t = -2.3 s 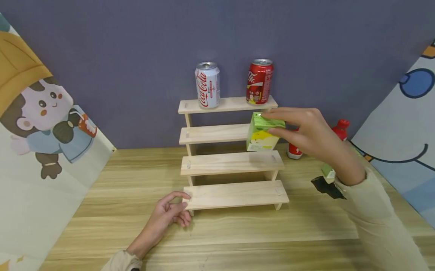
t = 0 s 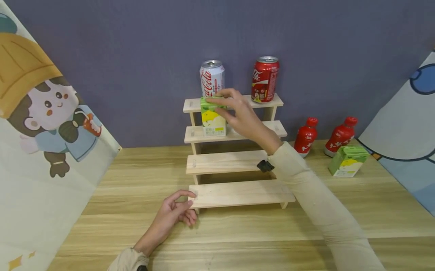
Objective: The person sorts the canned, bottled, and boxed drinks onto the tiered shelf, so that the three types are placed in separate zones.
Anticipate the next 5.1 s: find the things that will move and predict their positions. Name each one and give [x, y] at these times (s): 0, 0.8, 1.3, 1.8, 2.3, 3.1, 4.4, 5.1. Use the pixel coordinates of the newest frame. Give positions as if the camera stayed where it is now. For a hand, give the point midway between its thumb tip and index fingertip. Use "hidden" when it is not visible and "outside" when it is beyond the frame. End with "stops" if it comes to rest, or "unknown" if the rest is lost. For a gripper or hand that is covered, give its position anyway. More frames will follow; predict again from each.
right hand: [212, 105] [227, 107] [248, 125] [269, 143] [285, 150] [316, 145] [354, 150] [357, 152]

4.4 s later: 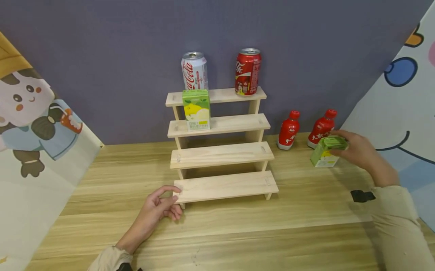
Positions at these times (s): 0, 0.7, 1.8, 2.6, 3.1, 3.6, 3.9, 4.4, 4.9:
green and yellow juice box: [328, 152] [328, 152] [321, 153] [306, 149] [303, 146] [299, 138] [292, 128] [272, 114] [255, 111]
right hand: [334, 142] [336, 144] [330, 144] [316, 142] [312, 138] [311, 132] [307, 123] [286, 107] [267, 99]

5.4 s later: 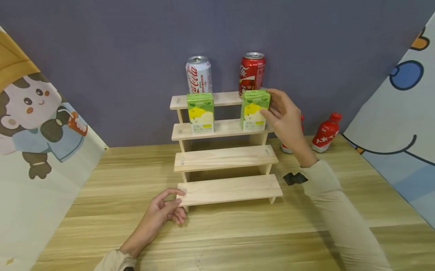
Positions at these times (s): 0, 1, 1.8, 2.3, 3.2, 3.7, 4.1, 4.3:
small red bottle: [286, 148] [286, 148] [286, 148] [290, 134] [289, 134] [290, 134] stops
right hand: [266, 99] [268, 110] [294, 114] [298, 120] [296, 123] [295, 123] [294, 122] [294, 119]

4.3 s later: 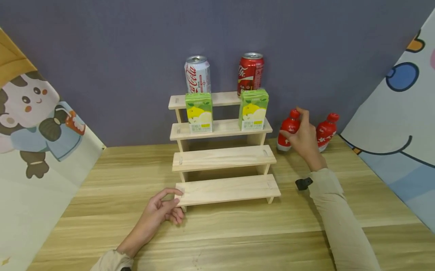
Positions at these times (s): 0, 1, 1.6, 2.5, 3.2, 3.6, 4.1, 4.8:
small red bottle: [288, 130] [289, 121] [285, 124] [245, 135] [212, 138] [202, 139] stops
right hand: [292, 119] [292, 109] [287, 110] [241, 124] [206, 128] [196, 131] [195, 130] [200, 131]

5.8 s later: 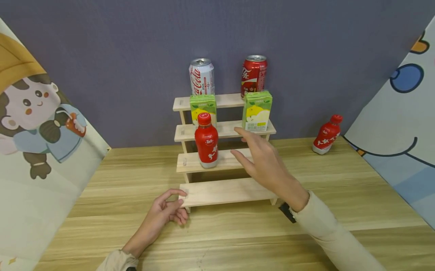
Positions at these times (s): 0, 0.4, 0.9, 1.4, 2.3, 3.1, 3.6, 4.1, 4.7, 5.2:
small red bottle: [327, 135] [327, 135] [327, 135] [327, 135] [325, 135] [326, 134] [326, 135] [326, 134] [322, 133] [319, 127]
right hand: [235, 142] [262, 133] [298, 113] [314, 112] [334, 120] [335, 125] [335, 125] [335, 125] [330, 123] [324, 116]

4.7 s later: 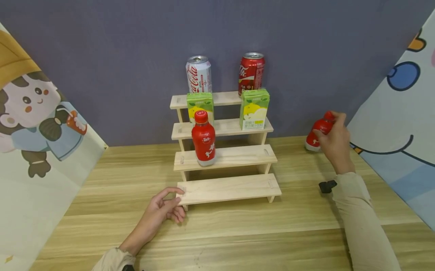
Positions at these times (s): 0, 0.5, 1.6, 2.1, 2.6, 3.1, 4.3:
small red bottle: [319, 132] [314, 126] [303, 120] [295, 122] [283, 127] [270, 130] [263, 133]
right hand: [328, 121] [321, 114] [309, 109] [300, 112] [287, 118] [273, 120] [265, 123]

